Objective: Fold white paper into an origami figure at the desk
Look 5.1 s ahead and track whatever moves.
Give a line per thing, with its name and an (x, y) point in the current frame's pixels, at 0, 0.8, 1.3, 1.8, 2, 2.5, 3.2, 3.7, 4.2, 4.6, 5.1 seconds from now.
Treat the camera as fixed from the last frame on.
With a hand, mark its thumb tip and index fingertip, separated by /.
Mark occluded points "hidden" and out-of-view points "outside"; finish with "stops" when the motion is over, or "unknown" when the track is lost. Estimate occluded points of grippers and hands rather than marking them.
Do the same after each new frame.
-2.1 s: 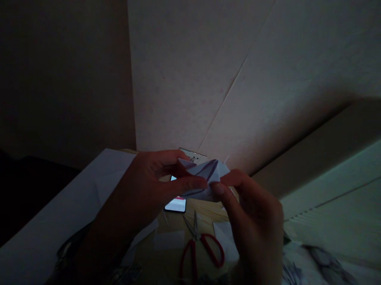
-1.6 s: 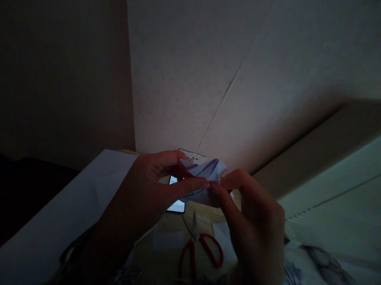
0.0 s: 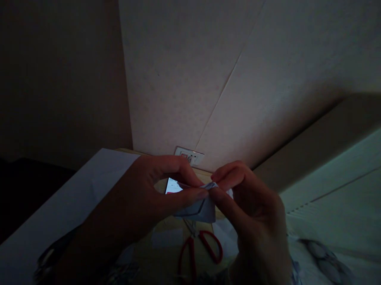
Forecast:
white paper origami figure: (201, 203) (196, 211) (195, 212) (193, 214) (195, 212) (204, 197) (207, 194) (205, 192) (211, 185) (213, 185) (212, 172)
left hand: (210, 192)/(200, 201) (212, 200)/(200, 198) (208, 194)/(195, 199) (209, 187)/(200, 195) (210, 187)/(202, 195) (214, 186)/(214, 182) (213, 187)/(212, 176) (215, 183)/(213, 172) (213, 184)/(205, 155) (209, 182)/(204, 160) (207, 179)/(196, 146)
right hand: (208, 184)/(218, 202) (206, 190)/(214, 204) (204, 189)/(213, 205) (202, 186)/(212, 205) (205, 188)/(212, 205) (215, 182)/(218, 194) (218, 180)/(221, 188) (214, 179)/(220, 163) (217, 178)/(226, 179) (224, 175)/(240, 154) (216, 178)/(217, 185)

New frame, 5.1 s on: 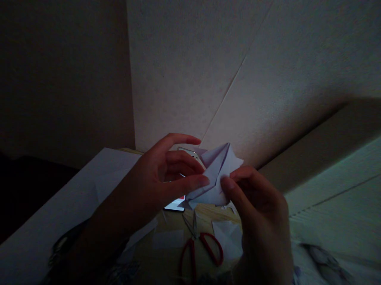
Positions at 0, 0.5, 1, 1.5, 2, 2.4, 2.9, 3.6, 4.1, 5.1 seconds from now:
white paper origami figure: (217, 173) (211, 163) (215, 162) (218, 158) (218, 152) (201, 153) (204, 160) (167, 233) (163, 240) (165, 237)
left hand: (213, 179)/(201, 147) (206, 181)/(198, 168) (209, 176)/(205, 163) (201, 177)/(202, 173) (202, 176)/(204, 162) (198, 159)/(187, 152) (200, 169)/(198, 171) (156, 253)/(162, 243) (151, 260)/(161, 246) (156, 254)/(155, 258)
right hand: (220, 178)/(222, 186) (214, 180)/(214, 192) (211, 179)/(217, 192) (218, 173)/(215, 182) (220, 175)/(217, 190) (209, 178)/(220, 163) (200, 186)/(199, 178) (167, 254)/(166, 251) (165, 258)/(162, 254) (167, 255)/(163, 254)

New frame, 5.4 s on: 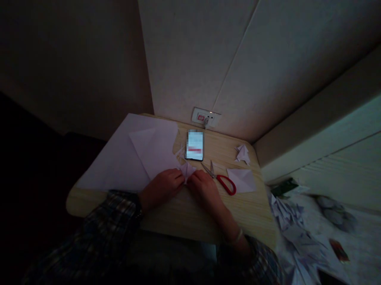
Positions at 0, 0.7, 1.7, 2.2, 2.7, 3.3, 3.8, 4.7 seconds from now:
white paper origami figure: (186, 172) (187, 173) (188, 172) (188, 174) (189, 170) (186, 175) (201, 140) (199, 146)
left hand: (182, 184)/(180, 189) (183, 181)/(182, 186) (181, 178)/(180, 179) (182, 179)/(181, 176) (182, 174)/(183, 173) (179, 178)/(182, 173) (201, 148)/(196, 149) (199, 152)/(193, 152)
right hand: (188, 184)/(187, 186) (190, 183)/(186, 185) (191, 182)/(189, 182) (188, 178)/(192, 180) (189, 178)/(193, 177) (193, 178)/(189, 177) (202, 145)/(200, 147) (196, 152)/(196, 157)

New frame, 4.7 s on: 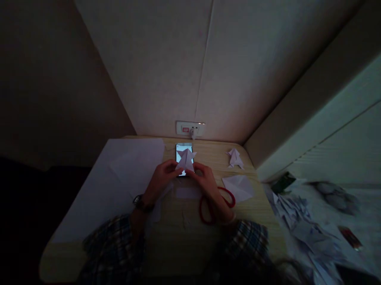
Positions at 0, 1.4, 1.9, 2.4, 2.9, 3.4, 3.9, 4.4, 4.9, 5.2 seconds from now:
white paper origami figure: (186, 161) (181, 160) (180, 158) (181, 157) (179, 157) (185, 160) (191, 159) stops
left hand: (187, 169)/(182, 168) (184, 170)/(175, 172) (184, 168)/(175, 170) (182, 167)/(174, 169) (181, 166)/(173, 169) (188, 170)/(180, 169) (187, 171)/(183, 163) (188, 169)/(183, 167) (187, 169)/(180, 171) (189, 168)/(182, 169)

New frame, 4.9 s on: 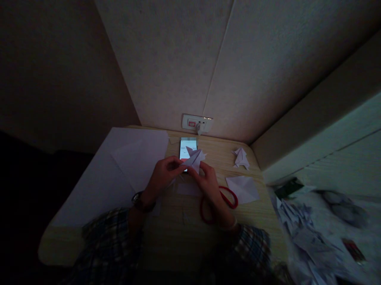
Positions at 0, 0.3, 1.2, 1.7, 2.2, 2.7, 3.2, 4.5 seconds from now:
white paper origami figure: (194, 159) (196, 158) (197, 159) (197, 159) (196, 160) (193, 156) (185, 158) (184, 161)
right hand: (188, 166)/(187, 173) (190, 166)/(192, 173) (192, 165)/(194, 172) (191, 166)/(194, 176) (191, 166)/(195, 174) (191, 164)/(195, 174) (192, 163)/(191, 168) (190, 166)/(192, 170)

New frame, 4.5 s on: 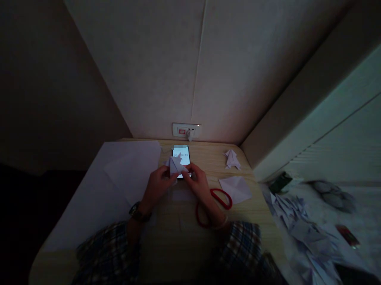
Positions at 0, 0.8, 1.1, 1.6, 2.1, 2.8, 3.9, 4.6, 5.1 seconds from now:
white paper origami figure: (176, 165) (178, 164) (181, 161) (180, 163) (182, 161) (182, 163) (183, 161) (181, 163) (180, 163)

